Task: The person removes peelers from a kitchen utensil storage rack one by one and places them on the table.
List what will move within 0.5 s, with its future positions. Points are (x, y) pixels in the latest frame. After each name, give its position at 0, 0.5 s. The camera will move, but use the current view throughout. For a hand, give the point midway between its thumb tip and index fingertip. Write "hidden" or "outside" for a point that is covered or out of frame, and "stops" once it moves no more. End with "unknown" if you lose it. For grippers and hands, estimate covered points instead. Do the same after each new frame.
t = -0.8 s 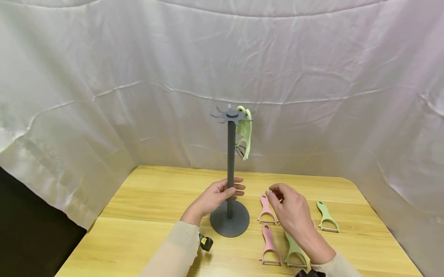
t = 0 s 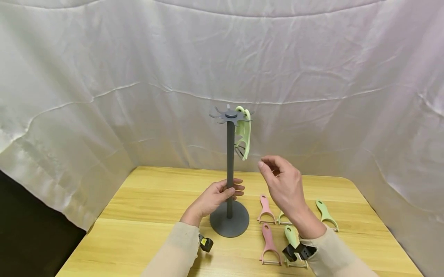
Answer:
right hand: (261, 161) (255, 141)

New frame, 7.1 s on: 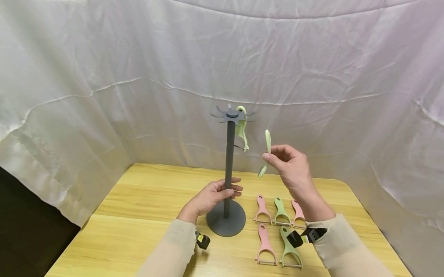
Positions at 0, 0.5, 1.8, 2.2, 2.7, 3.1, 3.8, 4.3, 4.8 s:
green peeler: (268, 153) (272, 162) (281, 197) (284, 205) (291, 218) (298, 229) (308, 243) (310, 248) (310, 250)
right hand: (266, 153) (271, 161) (281, 193) (284, 203) (292, 219) (300, 228) (310, 239) (310, 243) (309, 244)

